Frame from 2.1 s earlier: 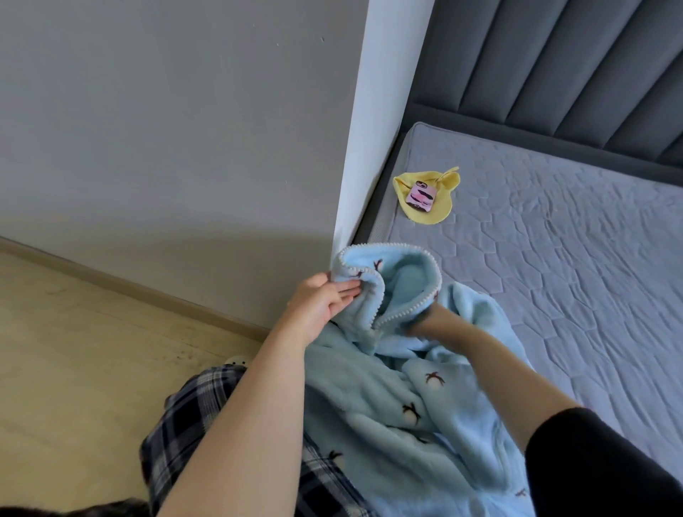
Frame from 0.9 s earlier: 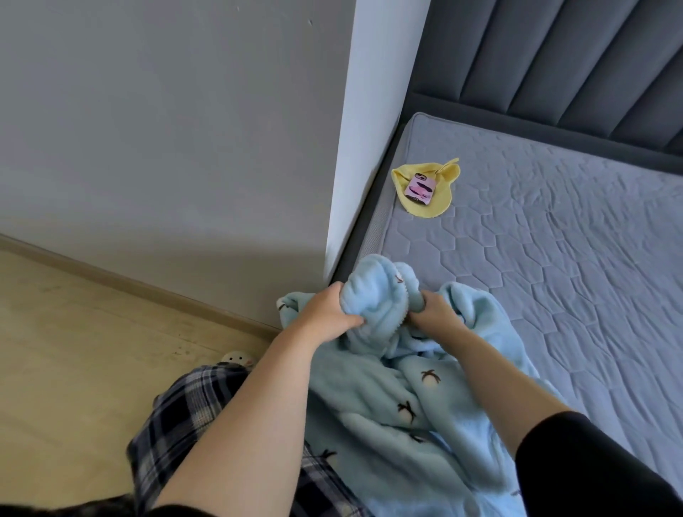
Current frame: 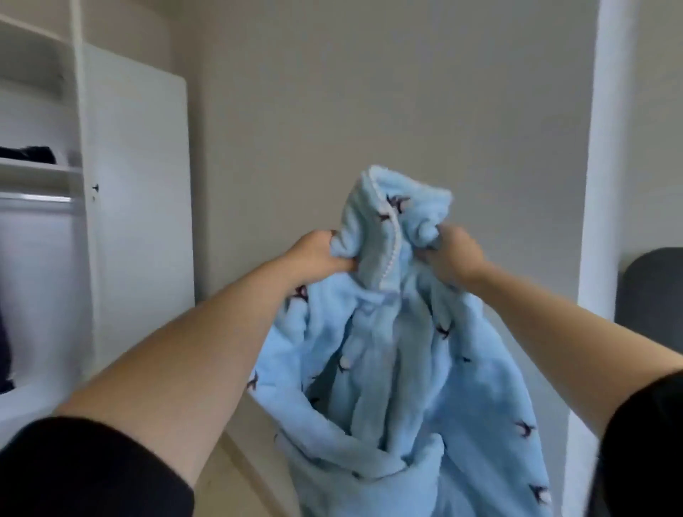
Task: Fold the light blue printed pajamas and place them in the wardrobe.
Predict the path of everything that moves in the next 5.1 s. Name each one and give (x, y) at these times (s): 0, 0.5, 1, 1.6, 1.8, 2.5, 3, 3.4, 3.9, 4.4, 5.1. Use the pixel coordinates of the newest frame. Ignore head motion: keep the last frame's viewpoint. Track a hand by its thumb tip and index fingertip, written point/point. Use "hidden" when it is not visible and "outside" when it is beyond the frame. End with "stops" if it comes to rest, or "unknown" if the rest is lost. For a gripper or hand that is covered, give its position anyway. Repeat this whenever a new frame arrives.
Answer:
light blue printed pajama top: (390, 362) (315, 358) (329, 401) (330, 430) (326, 427) (360, 423) outside outside outside outside outside
left hand: (357, 261)/(349, 259) (289, 276)/(287, 265) (275, 280)/(289, 298) (273, 333)/(268, 320) (271, 316)/(271, 310) (293, 289)/(306, 265) (511, 169)/(529, 152) outside outside outside outside
right hand: (419, 247)/(424, 237) (373, 267)/(376, 270) (372, 268)/(366, 283) (386, 326)/(383, 322) (388, 320)/(387, 316) (450, 286)/(440, 277) outside outside outside outside outside

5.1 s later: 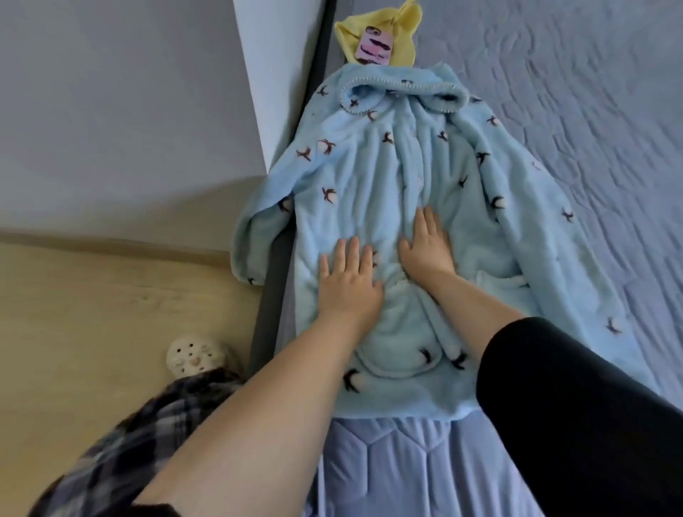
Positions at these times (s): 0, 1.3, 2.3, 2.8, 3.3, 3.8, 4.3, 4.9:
light blue printed pajama top: (400, 240) (441, 270) (449, 275) (440, 279) (432, 281) (424, 275) (418, 263) (423, 262)
left hand: (379, 274)/(366, 239) (371, 416)/(394, 372) (460, 390)/(473, 357) (399, 308)/(404, 313) (386, 351)/(367, 342) (357, 335)/(339, 339) (280, 251)/(284, 245) (247, 206)/(267, 213)
right hand: (404, 237)/(422, 208) (440, 407)/(423, 361) (668, 264)/(664, 249) (481, 282)/(504, 264) (439, 314)/(433, 319) (406, 315)/(425, 278) (374, 258)/(407, 231) (372, 258)/(403, 232)

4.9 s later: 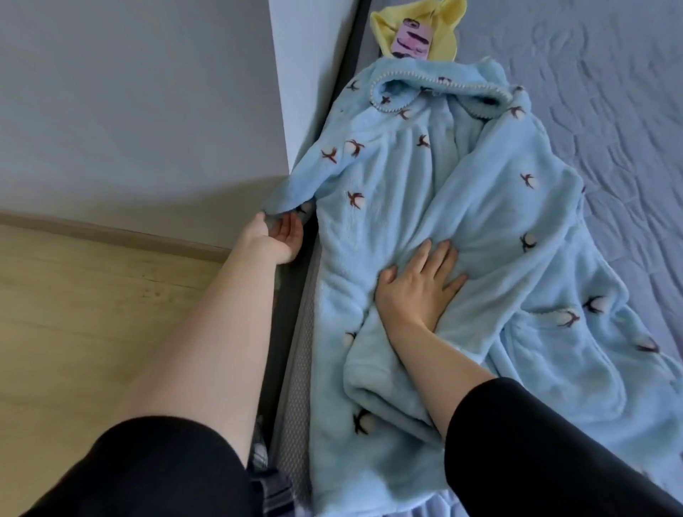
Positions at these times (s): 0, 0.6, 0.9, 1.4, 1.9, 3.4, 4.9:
light blue printed pajama top: (454, 277) (461, 280) (452, 286) (468, 291) (495, 312) (429, 259) (468, 303)
left hand: (265, 204)/(286, 212) (279, 157)/(277, 158) (365, 285)/(368, 274) (383, 264)/(398, 271) (448, 273)/(465, 266) (325, 189)/(325, 194) (458, 355)/(449, 298)
right hand: (396, 268)/(432, 242) (395, 266)/(425, 241) (484, 250)/(480, 251) (488, 315)/(487, 302) (546, 317)/(512, 297) (445, 139)/(444, 153) (487, 308)/(491, 274)

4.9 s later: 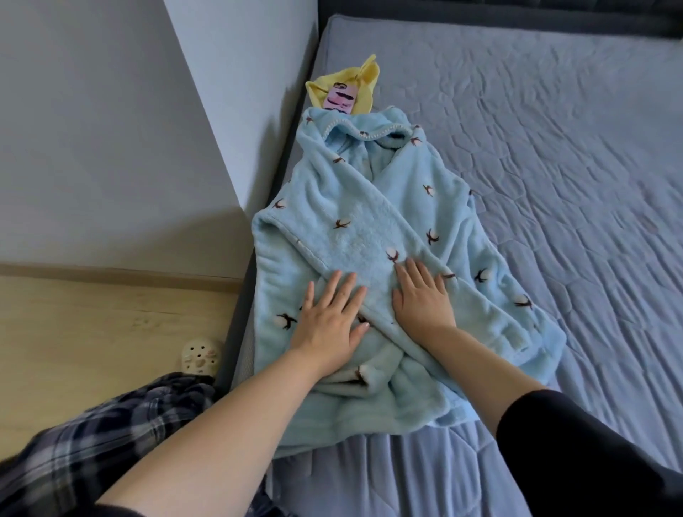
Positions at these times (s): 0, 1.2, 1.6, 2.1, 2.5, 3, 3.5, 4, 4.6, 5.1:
light blue printed pajama top: (379, 282) (373, 251) (375, 249) (375, 265) (378, 289) (383, 305) (380, 302) (379, 289) (378, 291) (381, 286)
left hand: (367, 320)/(362, 280) (329, 112)/(307, 135) (330, 132)/(321, 134) (344, 180)/(346, 172) (307, 240)/(318, 233) (358, 269)/(346, 237) (358, 298)/(367, 244) (345, 204)/(360, 163) (343, 201)/(344, 171) (312, 208)/(311, 192)
right hand: (396, 286)/(400, 262) (359, 215)/(382, 197) (359, 215)/(380, 199) (433, 181)/(448, 121) (397, 235)/(388, 223) (392, 249)/(396, 222) (383, 297)/(380, 240) (420, 199)/(401, 161) (376, 218)/(361, 177) (406, 185)/(406, 180)

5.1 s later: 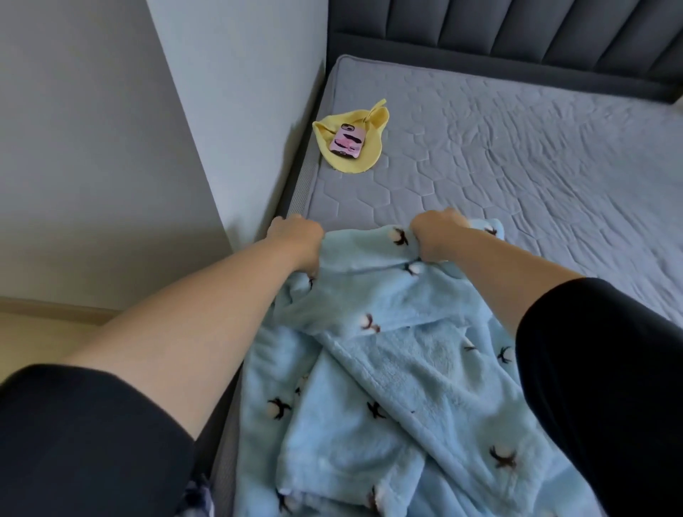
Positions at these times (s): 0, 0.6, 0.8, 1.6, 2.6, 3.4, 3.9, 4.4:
light blue printed pajama top: (390, 362) (411, 351) (416, 379) (403, 364) (403, 370) (327, 378) (361, 396) (344, 376)
left hand: (315, 268)/(315, 248) (330, 341)/(346, 316) (384, 431)/(349, 420) (377, 358)/(359, 313) (300, 352)/(271, 358) (169, 367)/(159, 360) (230, 332)/(267, 325) (162, 294)/(215, 319)
right hand: (420, 248)/(420, 242) (490, 310)/(487, 302) (488, 407)/(478, 389) (501, 310)/(508, 299) (403, 326)/(408, 292) (302, 313)/(306, 290) unknown

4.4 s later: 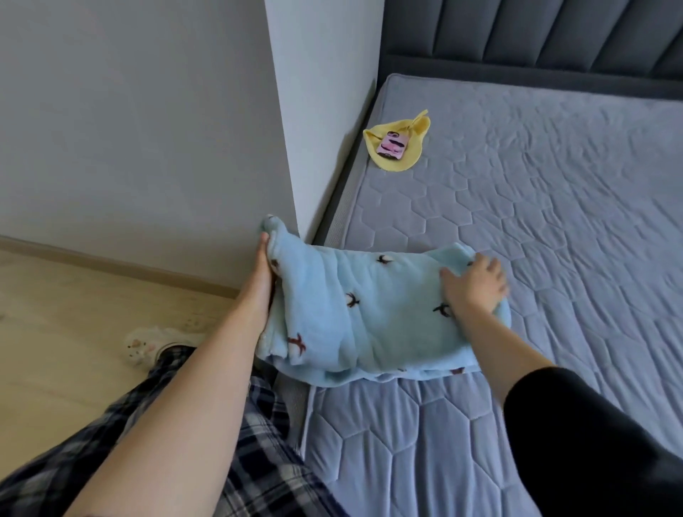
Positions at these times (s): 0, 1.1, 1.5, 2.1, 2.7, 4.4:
light blue printed pajama top: (379, 311) (212, 253) outside hidden hidden hidden
left hand: (264, 232)/(292, 256) (160, 233)/(163, 197) outside unknown
right hand: (442, 271)/(476, 262) (215, 207)/(233, 200) outside unknown

